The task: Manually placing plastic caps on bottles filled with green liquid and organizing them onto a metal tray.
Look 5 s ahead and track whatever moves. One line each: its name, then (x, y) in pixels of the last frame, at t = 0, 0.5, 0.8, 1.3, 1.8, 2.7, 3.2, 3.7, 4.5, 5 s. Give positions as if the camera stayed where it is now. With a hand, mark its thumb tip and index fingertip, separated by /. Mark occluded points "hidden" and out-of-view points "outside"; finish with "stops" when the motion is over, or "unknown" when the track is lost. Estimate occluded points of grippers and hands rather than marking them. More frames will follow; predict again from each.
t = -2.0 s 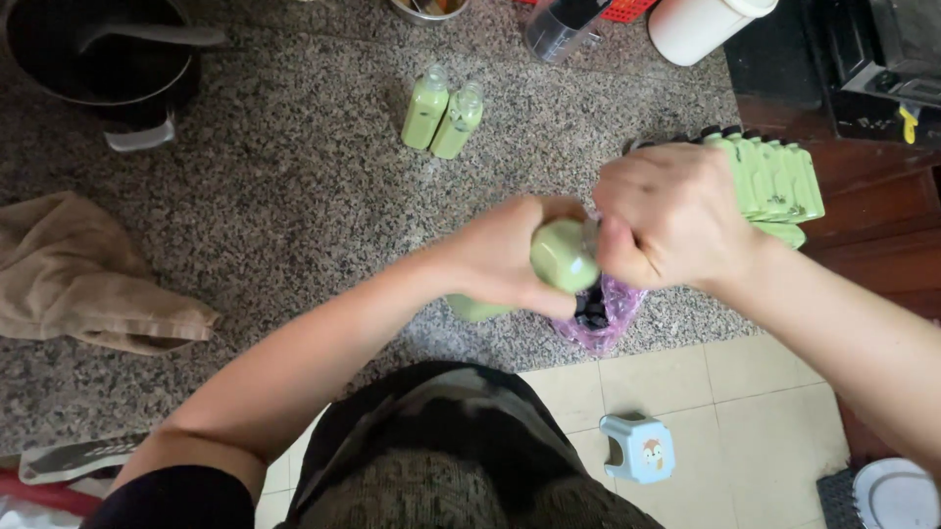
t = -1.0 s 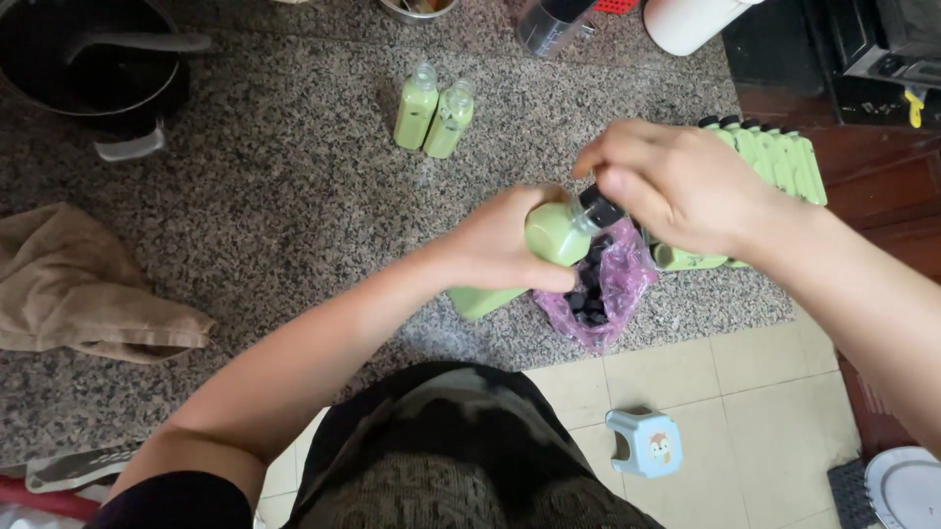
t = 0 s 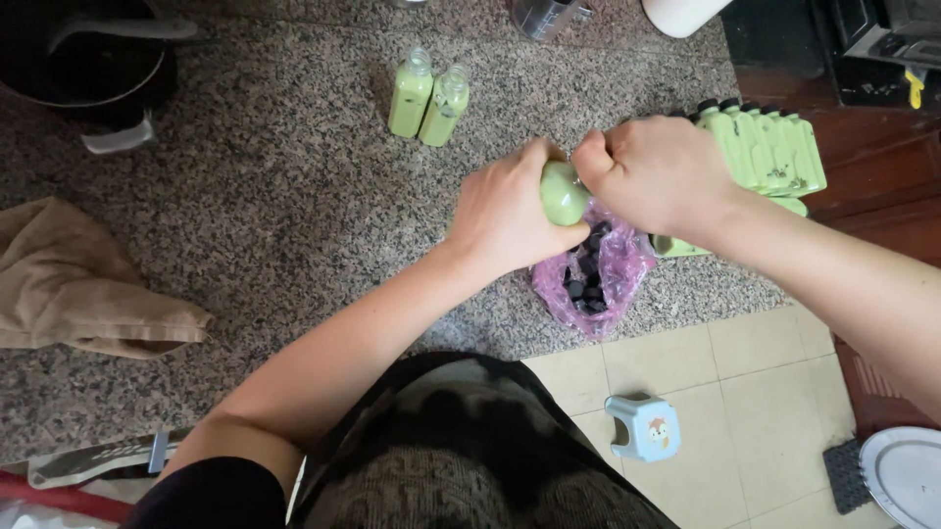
plastic bottle of green liquid: (556, 198) (533, 301) (550, 260) (519, 275) (557, 243) (508, 232) (516, 225) (561, 238) (621, 199) (572, 242)
black plastic bottle cap: (610, 237) (616, 257) (605, 251) (586, 241) (565, 199) (537, 144) (553, 131) (568, 152) (610, 128) (580, 160)
left hand: (579, 224)/(556, 167) (571, 328)/(604, 288) (595, 282)/(586, 229) (558, 308)/(598, 252) (589, 279)/(588, 239) (578, 182)/(551, 170) (604, 157)/(546, 154) (499, 184)/(507, 194) (524, 197)/(539, 200) (564, 196)/(559, 186)
right hand: (586, 147)/(626, 186) (592, 282)/(603, 219) (581, 198)/(625, 217) (575, 260)/(571, 199) (587, 215)/(614, 214) (597, 171)/(547, 220) (535, 238)/(550, 214) (589, 236)/(593, 227) (634, 225)/(677, 181) (603, 236)/(594, 234)

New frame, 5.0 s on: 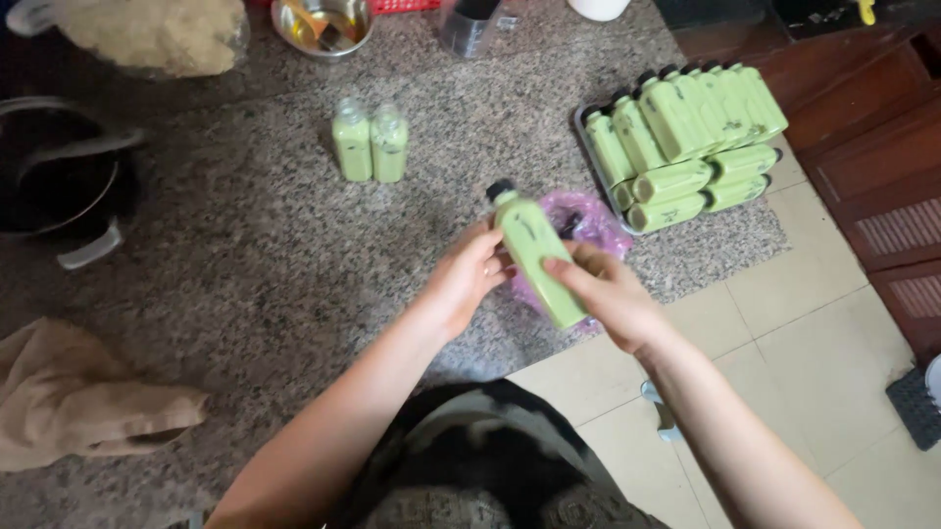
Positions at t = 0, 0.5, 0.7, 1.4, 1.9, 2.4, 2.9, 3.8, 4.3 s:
plastic bottle of green liquid: (538, 257) (686, 150) (722, 109) (700, 100) (679, 120) stops
plastic bottle of green liquid: (353, 143) (353, 143) (353, 143) (353, 143) (353, 143) (301, 146) (348, 236) (395, 269) (425, 274)
black plastic bottle cap: (500, 191) (676, 94) (716, 59) (699, 58) (722, 68) hidden hidden hidden hidden
left hand: (499, 226)/(501, 212) (530, 237)/(526, 222) (537, 241)/(538, 235) (539, 246)/(544, 240) (355, 199)/(297, 190) (317, 172)/(275, 126) (366, 262)/(336, 211) (421, 292)/(402, 245) (458, 300)/(437, 250)
right hand: (543, 259)/(544, 253) (687, 164)/(710, 146) (720, 130)/(747, 106) (687, 123)/(732, 91) (566, 238)/(568, 211) (550, 290)/(547, 292) (545, 260)/(541, 251) (522, 291)/(520, 279) (532, 281)/(538, 260)

